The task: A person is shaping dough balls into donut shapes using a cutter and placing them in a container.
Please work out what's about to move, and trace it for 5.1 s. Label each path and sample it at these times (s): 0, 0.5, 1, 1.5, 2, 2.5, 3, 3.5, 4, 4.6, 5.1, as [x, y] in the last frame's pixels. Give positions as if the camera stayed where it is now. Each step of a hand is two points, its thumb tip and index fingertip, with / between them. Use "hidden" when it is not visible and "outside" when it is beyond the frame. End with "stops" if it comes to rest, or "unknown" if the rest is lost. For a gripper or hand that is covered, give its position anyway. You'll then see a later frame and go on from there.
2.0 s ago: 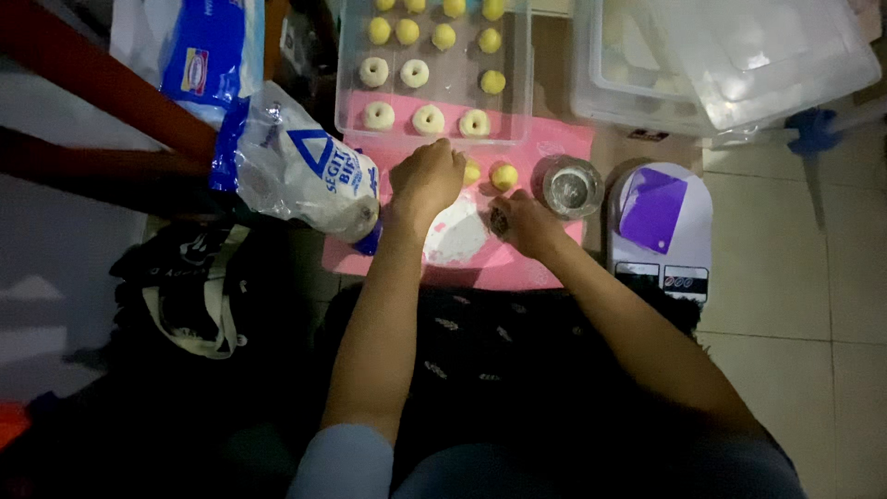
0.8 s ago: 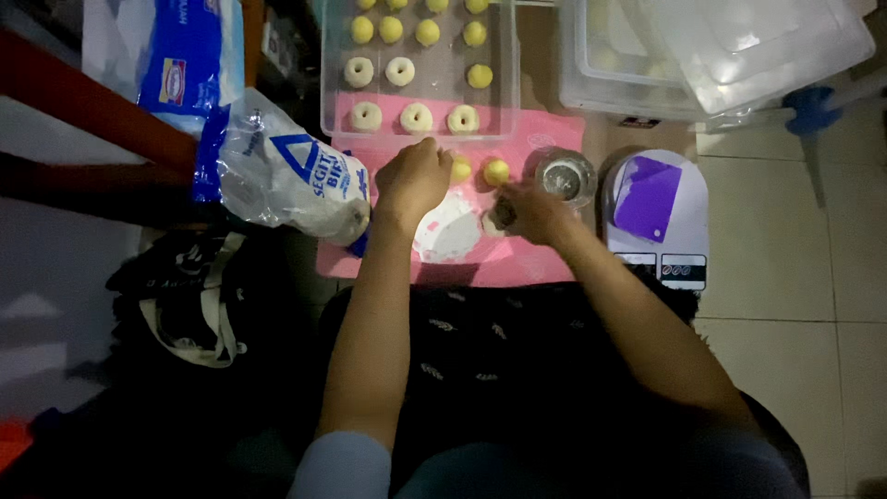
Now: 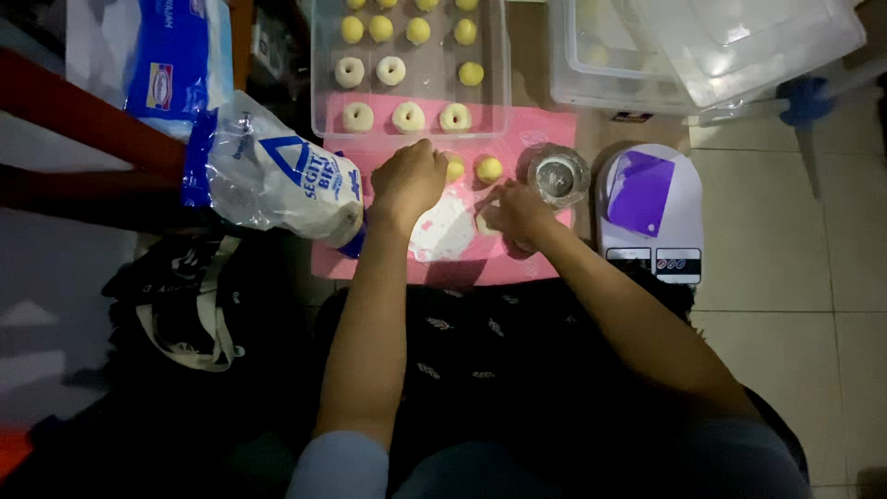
pale dough piece: [486, 219] [486, 174] [499, 138] [491, 159] [495, 170] [492, 164] [493, 152] [488, 136] [489, 136] [485, 137] [494, 154]
left hand: [438, 154]/[431, 165] [475, 162]/[457, 172] [511, 149]/[506, 134] [498, 157]/[494, 138] [502, 167]/[489, 129] [499, 164]/[484, 120] [483, 141]/[469, 106] [482, 127]/[472, 101] [484, 127]/[477, 101] [480, 129]/[472, 103] [495, 146]/[487, 112]
right hand: [490, 221]/[493, 209] [485, 174]/[488, 150] [508, 135]/[511, 143] [509, 145]/[511, 139] [500, 146]/[501, 152] [521, 122]/[518, 149] [537, 109]/[518, 117] [501, 130]/[503, 146] [520, 118]/[503, 128] [522, 112]/[510, 99] [508, 130]/[509, 141]

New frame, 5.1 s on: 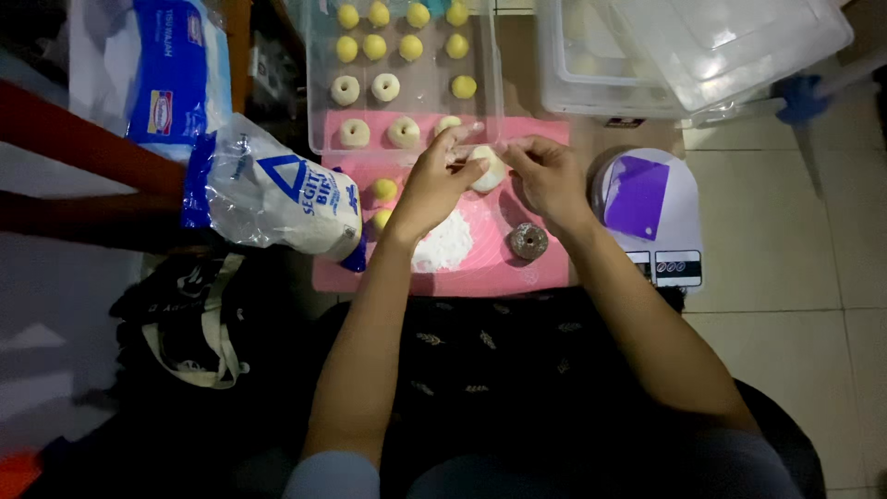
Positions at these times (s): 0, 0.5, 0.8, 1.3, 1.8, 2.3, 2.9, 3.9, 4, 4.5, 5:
pale dough piece: [485, 168] [476, 158] [478, 152] [492, 157] [517, 143] [493, 143] [477, 145] [490, 160] stops
left hand: [485, 160]/[477, 127] [472, 148]/[460, 120] [470, 145]/[457, 116] [488, 145]/[478, 119] [509, 171]/[501, 153] [485, 172]/[481, 142] [488, 158]/[467, 149] [457, 120]/[461, 132] [463, 118]/[479, 137] [461, 104]/[466, 112] [451, 118]/[447, 128]
right hand: [497, 144]/[499, 155] [501, 136]/[488, 149] [478, 153]/[489, 164] [487, 157]/[489, 167] [516, 156]/[515, 163] [502, 141]/[501, 161] [504, 143]/[491, 148] [543, 111]/[479, 156] [551, 109]/[483, 134] [545, 110]/[460, 163] [530, 122]/[466, 167]

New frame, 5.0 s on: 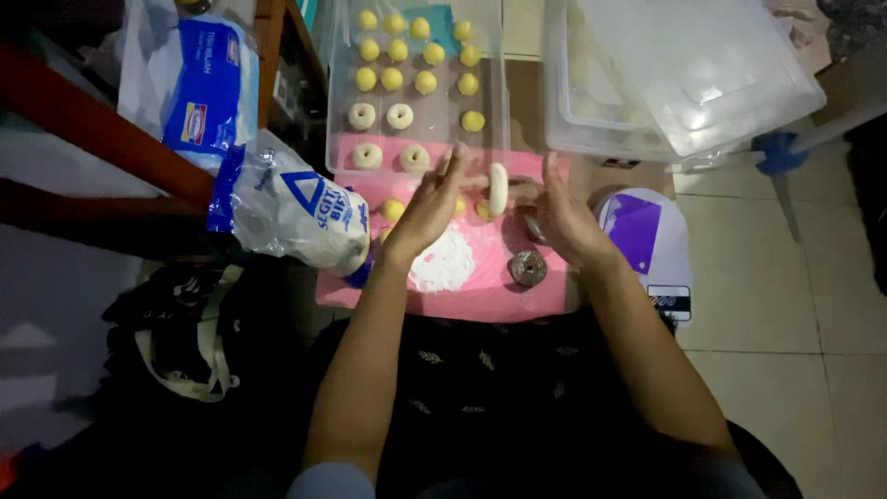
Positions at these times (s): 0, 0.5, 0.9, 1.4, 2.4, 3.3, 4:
pale dough piece: [498, 189] [496, 186] [494, 185] [504, 181] [430, 120] stops
yellowish dough ball: [473, 121] [473, 121] [473, 121] [473, 121] hidden [464, 165] [439, 261]
left hand: [471, 145]/[461, 155] [478, 157]/[481, 174] [463, 143]/[461, 155] [510, 188]/[497, 183] [451, 211]/[445, 216] [397, 176]/[396, 185] [401, 167]/[396, 176]
right hand: [541, 154]/[477, 192] [494, 177]/[485, 198] [494, 174]/[484, 188] [499, 179]/[497, 178] [430, 113]/[437, 103] [452, 166]/[470, 180] [440, 270]/[442, 259]

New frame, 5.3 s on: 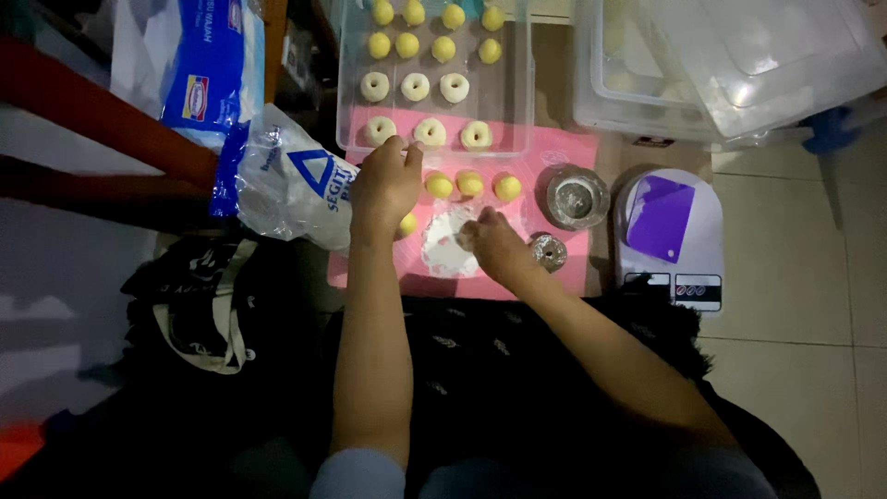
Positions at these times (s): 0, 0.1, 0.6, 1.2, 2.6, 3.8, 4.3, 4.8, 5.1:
metal donut cutter: [547, 252] [547, 252] [547, 252] [547, 252] [547, 252] [547, 252] [547, 252] [536, 252] [519, 230]
yellowish dough ball: [467, 236] [467, 237] [466, 233] [453, 233] [448, 245] [566, 199] [510, 226] [511, 237] [511, 237]
left hand: [417, 147]/[409, 157] [418, 147]/[409, 156] [418, 144]/[412, 153] [423, 147]/[417, 158] [419, 144]/[417, 156] [500, 177]/[488, 187] [486, 180]/[477, 183] [487, 176]/[479, 179] [484, 174]/[471, 176]
right hand: [476, 246]/[464, 237] [481, 247]/[464, 228] [466, 240]/[455, 222] [463, 244]/[449, 237] [446, 254]/[445, 236] [555, 201]/[556, 179] [512, 236]/[512, 240] [534, 266]/[539, 234] [525, 249]/[523, 209]

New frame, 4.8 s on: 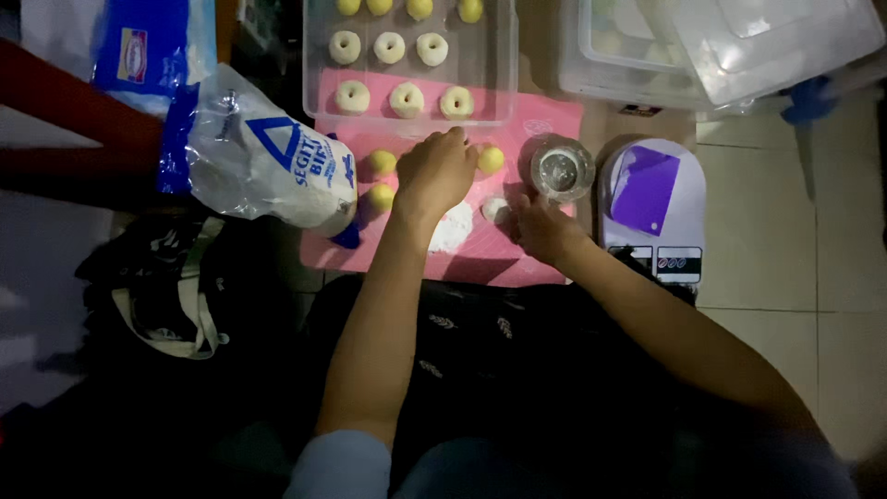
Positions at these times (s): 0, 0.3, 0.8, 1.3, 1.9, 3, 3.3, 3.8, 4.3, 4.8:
metal donut cutter: [520, 227] [502, 205] [490, 210] [496, 211] [502, 203] [494, 213] [529, 238] [537, 238] stops
yellowish dough ball: [495, 209] [495, 209] [495, 209] [495, 209] [495, 209] [495, 209] [495, 209] [492, 213] [510, 143] [512, 132]
left hand: [470, 148]/[461, 151] [466, 146]/[452, 149] [463, 150]/[454, 154] [463, 149]/[457, 154] [460, 148]/[453, 152] [455, 142]/[451, 147] [459, 146]/[453, 148] [454, 148]/[450, 151] [497, 106]/[494, 152] [520, 143]/[511, 130]
right hand: [517, 242]/[522, 209] [508, 225]/[506, 183] [505, 217]/[495, 197] [495, 220]/[494, 191] [508, 202]/[502, 172] [504, 227]/[495, 190] [519, 235]/[521, 204] [487, 220]/[488, 209] [506, 139]/[511, 136] [522, 133]/[521, 143]

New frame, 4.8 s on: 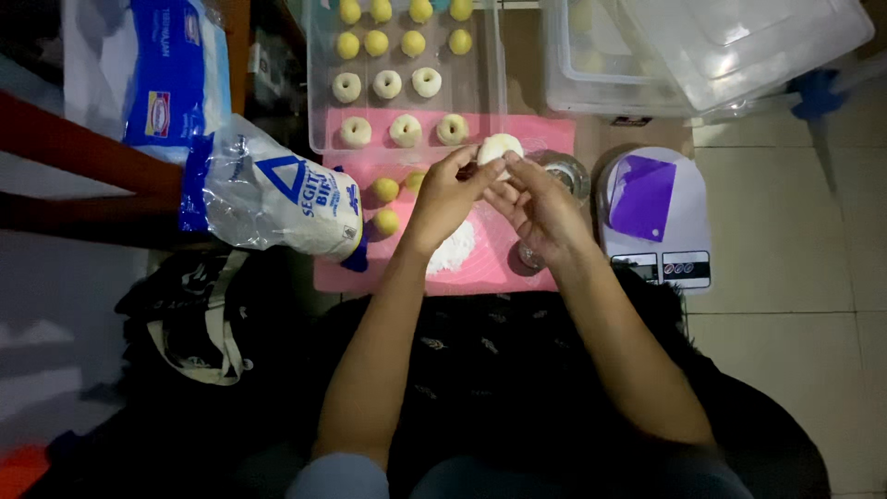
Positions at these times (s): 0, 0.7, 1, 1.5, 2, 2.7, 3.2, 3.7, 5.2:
yellowish dough ball: [499, 154] [499, 179] [500, 178] [491, 169] [492, 158] [485, 144] [477, 141] [485, 139] [510, 166]
left hand: [505, 163]/[498, 151] [504, 180]/[506, 172] [505, 180]/[509, 170] [497, 167]/[499, 155] [495, 156]/[497, 146] [481, 146]/[484, 143] [475, 137]/[477, 136] [452, 122]/[480, 133] [495, 144]/[501, 138]
right hand: [507, 153]/[508, 163] [505, 155]/[504, 153] [509, 147]/[499, 154] [517, 144]/[509, 117] [533, 133]/[525, 134] [532, 141]/[532, 100] [527, 138]/[517, 133] [511, 146]/[504, 151] [514, 171]/[527, 130]

